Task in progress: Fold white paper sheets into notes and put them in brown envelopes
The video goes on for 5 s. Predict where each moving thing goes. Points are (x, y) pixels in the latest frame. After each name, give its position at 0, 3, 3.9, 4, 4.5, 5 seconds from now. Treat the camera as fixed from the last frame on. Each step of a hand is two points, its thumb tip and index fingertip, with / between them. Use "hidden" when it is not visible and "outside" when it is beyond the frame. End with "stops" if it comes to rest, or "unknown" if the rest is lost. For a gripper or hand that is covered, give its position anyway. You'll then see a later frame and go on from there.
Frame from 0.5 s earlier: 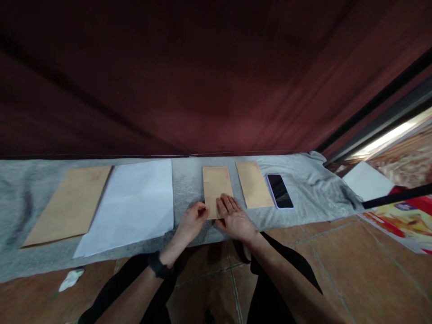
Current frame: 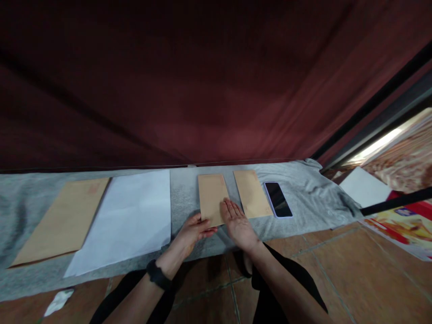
brown envelope: (214, 199) (216, 208) (214, 185) (215, 186) (214, 183) (223, 181)
left hand: (216, 221)/(213, 217) (220, 243)/(221, 225) (220, 216)/(217, 210) (219, 216)/(216, 210) (219, 211)/(214, 206) (219, 205)/(219, 204)
right hand: (230, 221)/(223, 205) (229, 228)/(233, 229) (232, 209)/(234, 209) (232, 208)/(233, 207) (231, 212)/(224, 195) (240, 194)/(236, 190)

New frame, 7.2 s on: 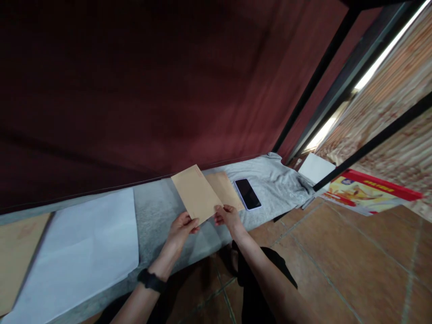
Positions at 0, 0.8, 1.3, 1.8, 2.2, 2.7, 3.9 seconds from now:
brown envelope: (196, 194) (224, 191) stops
left hand: (202, 219)/(199, 215) (224, 211)/(217, 209) (221, 212)/(217, 208) (223, 212)/(216, 203) (218, 202)/(219, 198) (229, 184)/(229, 176) (215, 232)/(219, 215)
right hand: (214, 205)/(218, 212) (232, 211)/(228, 216) (233, 211)/(235, 202) (233, 212)/(236, 204) (233, 212)/(235, 205) (233, 213)/(236, 204) (224, 213)/(221, 207)

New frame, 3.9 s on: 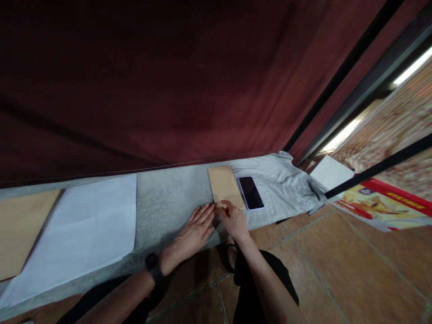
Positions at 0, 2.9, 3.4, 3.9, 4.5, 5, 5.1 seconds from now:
white paper sheet: (84, 232) (89, 235) (91, 234) (168, 203) (180, 205) stops
right hand: (222, 210)/(220, 203) (133, 209)/(130, 208) (127, 210)/(127, 213) (191, 197)/(194, 201) (206, 197)/(203, 200) (207, 196)/(205, 193) (206, 196)/(205, 194)

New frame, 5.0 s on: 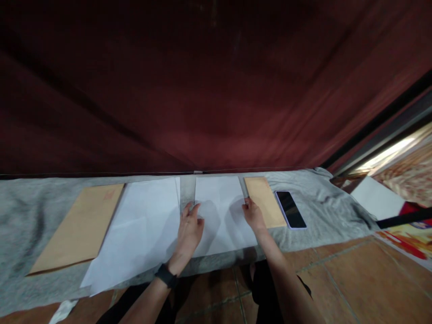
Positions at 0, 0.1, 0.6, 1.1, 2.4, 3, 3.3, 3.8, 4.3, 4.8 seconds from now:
left hand: (198, 220)/(199, 206) (197, 220)/(200, 206) (196, 223)/(200, 209) (196, 227)/(201, 211) (215, 205)/(211, 192) (228, 248)/(228, 230) (225, 250)/(224, 231) (217, 265)/(207, 241) (242, 200)/(240, 190) (232, 201)/(231, 190)
right hand: (246, 205)/(243, 202) (245, 206)/(243, 203) (233, 209)/(235, 199) (221, 214)/(223, 201) (226, 210)/(229, 197) (225, 212)/(228, 199) (218, 227)/(218, 212) (233, 229)/(238, 212) stops

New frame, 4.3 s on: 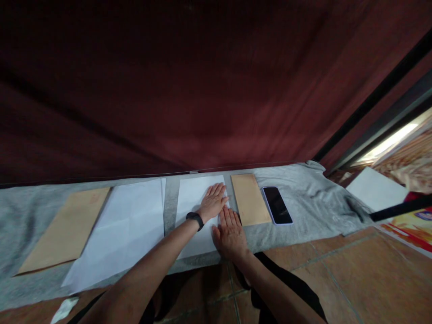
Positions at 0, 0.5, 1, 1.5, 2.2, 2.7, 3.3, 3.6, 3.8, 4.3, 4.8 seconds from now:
white paper sheet: (202, 213) (202, 213) (202, 213) (204, 214) (201, 223) (201, 230) (200, 224) stops
left hand: (227, 198)/(226, 188) (217, 200)/(217, 189) (193, 258)/(198, 236) (181, 254)/(197, 238) (169, 259)/(180, 249) (162, 263)/(190, 249) (160, 260)/(188, 245) (200, 232)/(210, 217) (221, 215)/(225, 204) (210, 199)/(210, 188) (204, 274)/(212, 248)
right hand: (215, 228)/(221, 211) (215, 227)/(221, 210) (215, 255)/(213, 225) (219, 256)/(213, 231) (230, 245)/(220, 242) (240, 245)/(217, 238) (242, 249)/(216, 236) (240, 249)/(216, 235) (237, 251)/(216, 234) (237, 247)/(217, 232) (236, 249)/(217, 237)

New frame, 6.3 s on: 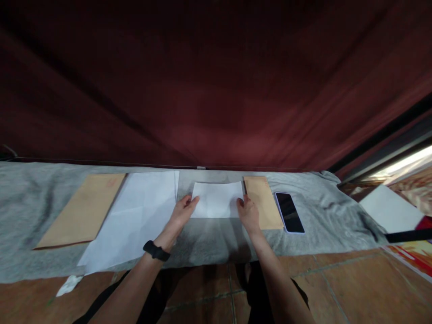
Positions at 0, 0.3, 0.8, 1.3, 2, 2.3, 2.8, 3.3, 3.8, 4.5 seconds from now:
left hand: (198, 199)/(195, 206) (196, 206)/(191, 212) (196, 204)/(194, 209) (196, 204)/(194, 208) (193, 205)/(191, 202) (222, 207)/(222, 195) (214, 202)/(210, 190) (206, 205)/(208, 191) (204, 203)/(199, 190) (216, 207)/(215, 193)
right hand: (240, 200)/(240, 200) (239, 204)/(240, 203) (240, 207)/(244, 196) (229, 207)/(231, 195) (215, 210)/(220, 197) (218, 212)/(220, 198) (226, 207)/(230, 195) (208, 202)/(210, 190) (223, 199)/(230, 188) (226, 201)/(232, 190)

